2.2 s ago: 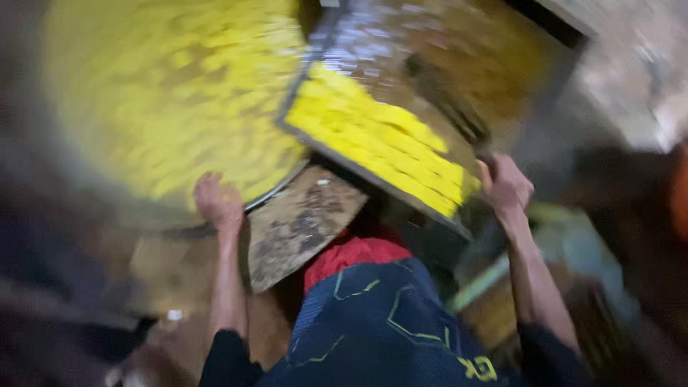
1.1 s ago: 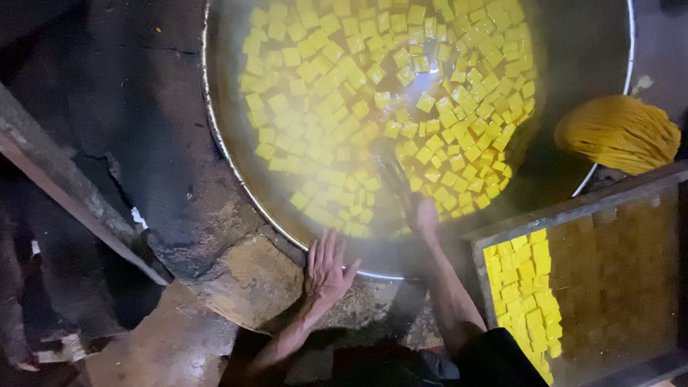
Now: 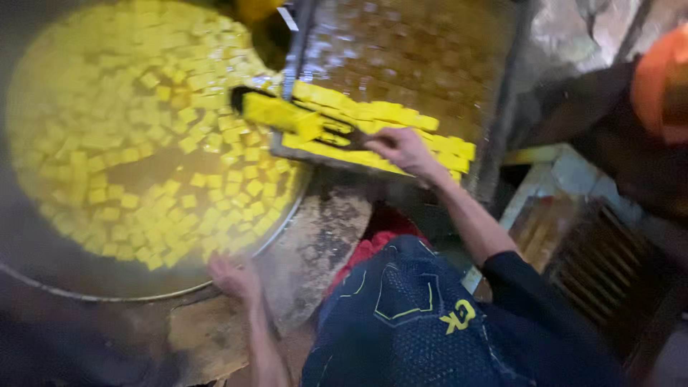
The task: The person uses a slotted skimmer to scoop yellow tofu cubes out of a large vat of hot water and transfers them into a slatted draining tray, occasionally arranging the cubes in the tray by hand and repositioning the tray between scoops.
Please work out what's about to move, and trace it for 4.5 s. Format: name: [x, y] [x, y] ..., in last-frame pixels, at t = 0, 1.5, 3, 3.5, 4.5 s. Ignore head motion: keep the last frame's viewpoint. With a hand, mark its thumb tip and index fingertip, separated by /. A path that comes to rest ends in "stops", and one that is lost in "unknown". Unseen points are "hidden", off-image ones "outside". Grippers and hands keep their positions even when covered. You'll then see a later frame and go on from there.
slotted metal skimmer: [317, 127] [510, 124] [199, 164] [223, 163] [156, 124]
left hand: [241, 253]/[227, 250] [421, 139]/[421, 130] [250, 238]/[225, 235] stops
right hand: [371, 148]/[370, 143] [544, 156]/[551, 147] [238, 172]/[248, 179] [249, 172]/[265, 182] [173, 137]/[188, 146]

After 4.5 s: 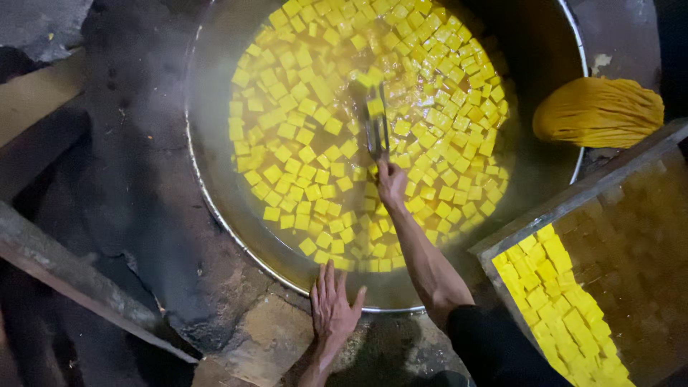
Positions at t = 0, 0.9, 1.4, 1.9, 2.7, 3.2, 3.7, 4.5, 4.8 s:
slotted metal skimmer: [376, 131] [347, 132] [349, 140] [381, 108] [537, 183] [620, 285] [590, 270] [647, 234] [427, 196]
scoop of yellow tofu cubes: hidden hidden [342, 109] [376, 84] [541, 149] [619, 257] [564, 252] hidden hidden
left hand: [362, 290]/[340, 272] [364, 289]/[343, 270] [362, 288]/[341, 270] [357, 280]/[337, 262] [352, 271]/[337, 257] [506, 317]/[500, 287] [495, 304]/[491, 281] [425, 277]/[417, 261] [370, 280]/[354, 263]
right hand: [378, 154]/[377, 166] [355, 148]/[364, 153] [365, 167]/[364, 179] [385, 125]/[389, 134] [553, 238]/[542, 238] [636, 330]/[633, 325] [595, 319]/[602, 315] [606, 303]/[594, 292] [453, 245]/[440, 252]

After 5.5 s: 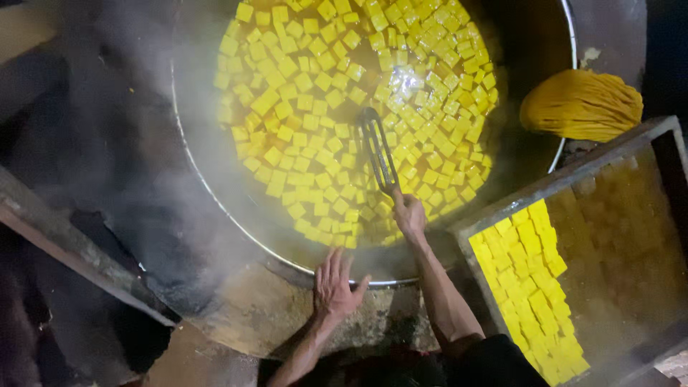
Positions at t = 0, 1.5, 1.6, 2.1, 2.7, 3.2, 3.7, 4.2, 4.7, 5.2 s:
slotted metal skimmer: [382, 158] [394, 106] [393, 88] [457, 111] [597, 317] [576, 313] [589, 365] [591, 339] [593, 314] [463, 204]
scoop of yellow tofu cubes: hidden [391, 83] [387, 65] [448, 71] [585, 285] [554, 295] [558, 302] hidden hidden hidden
left hand: [367, 279]/[348, 255] [363, 281]/[349, 262] [362, 279]/[348, 261] [354, 261]/[338, 246] [400, 291]/[396, 280] [475, 303]/[475, 289] [561, 321]/[580, 299] [574, 287]/[591, 256] [480, 286]/[481, 265] [351, 259]/[337, 244]
right hand: [394, 190]/[395, 202] [397, 123]/[399, 138] [394, 113]/[392, 128] [472, 175]/[460, 186] [609, 364]/[607, 358] [586, 362]/[596, 360] outside [589, 370]/[598, 365] [573, 336]/[574, 333] [473, 272]/[466, 261]

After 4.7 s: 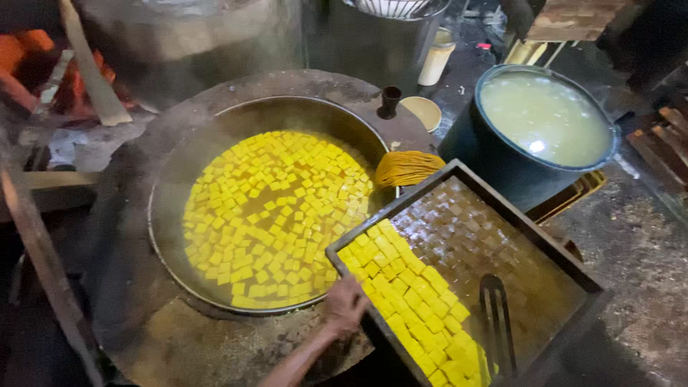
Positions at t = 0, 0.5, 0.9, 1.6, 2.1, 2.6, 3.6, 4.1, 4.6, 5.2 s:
slotted metal skimmer: [498, 328] [329, 232] [288, 246] [281, 226] [241, 202] [319, 199] [535, 386] outside outside [466, 284]
scoop of yellow tofu cubes: hidden hidden hidden hidden [229, 181] [305, 172] [485, 355] [485, 360] hidden hidden
left hand: [364, 299]/[363, 283] [261, 296]/[249, 285] [274, 303]/[262, 294] [276, 305]/[266, 299] [279, 317]/[269, 303] [270, 304]/[260, 296] [387, 313]/[386, 301] [470, 348]/[481, 335] outside/[539, 377] [320, 284]/[311, 270]
right hand: [490, 356]/[497, 358] [349, 283]/[349, 280] [301, 265]/[308, 282] [286, 231]/[296, 238] [253, 214]/[259, 226] [338, 234]/[342, 237] outside outside outside [478, 349]/[477, 355]

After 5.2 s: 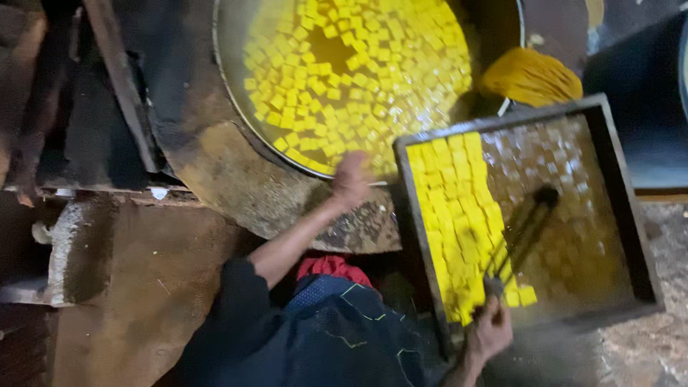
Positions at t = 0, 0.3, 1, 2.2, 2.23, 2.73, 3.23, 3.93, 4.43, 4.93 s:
slotted metal skimmer: [518, 242] [363, 103] [311, 61] [485, 343] [482, 360] outside [344, 295] [346, 103] [359, 77] [344, 65]
left hand: [371, 173]/[368, 156] [292, 146]/[284, 131] [303, 160]/[292, 147] [363, 199]/[372, 185] [369, 208]/[379, 194] [408, 308]/[421, 302] [400, 239]/[406, 225] [310, 168]/[301, 153] [313, 180]/[304, 169] [312, 181]/[304, 172]
right hand: [492, 299]/[486, 301] [377, 153]/[375, 157] [322, 80]/[332, 86] [433, 383]/[435, 382] outside outside unknown

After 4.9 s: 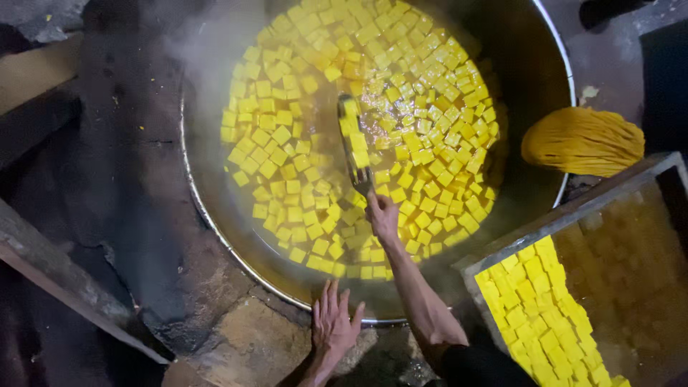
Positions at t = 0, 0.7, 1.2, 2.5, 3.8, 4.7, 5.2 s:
slotted metal skimmer: [357, 153] [372, 111] [464, 112] [597, 314] [373, 202] [348, 109] [347, 151]
scoop of yellow tofu cubes: [354, 132] [366, 91] [463, 79] [557, 295] hidden hidden hidden
left hand: [361, 306]/[345, 290] [358, 304]/[343, 291] [344, 292]/[329, 279] [549, 250]/[558, 235] [339, 298]/[317, 273] [344, 304]/[322, 282] [340, 304]/[319, 284]
right hand: [368, 187]/[366, 195] [376, 146]/[378, 153] [474, 187]/[463, 188] [588, 371]/[599, 367] [382, 228]/[386, 237] [355, 127]/[363, 138] [363, 187]/[363, 196]

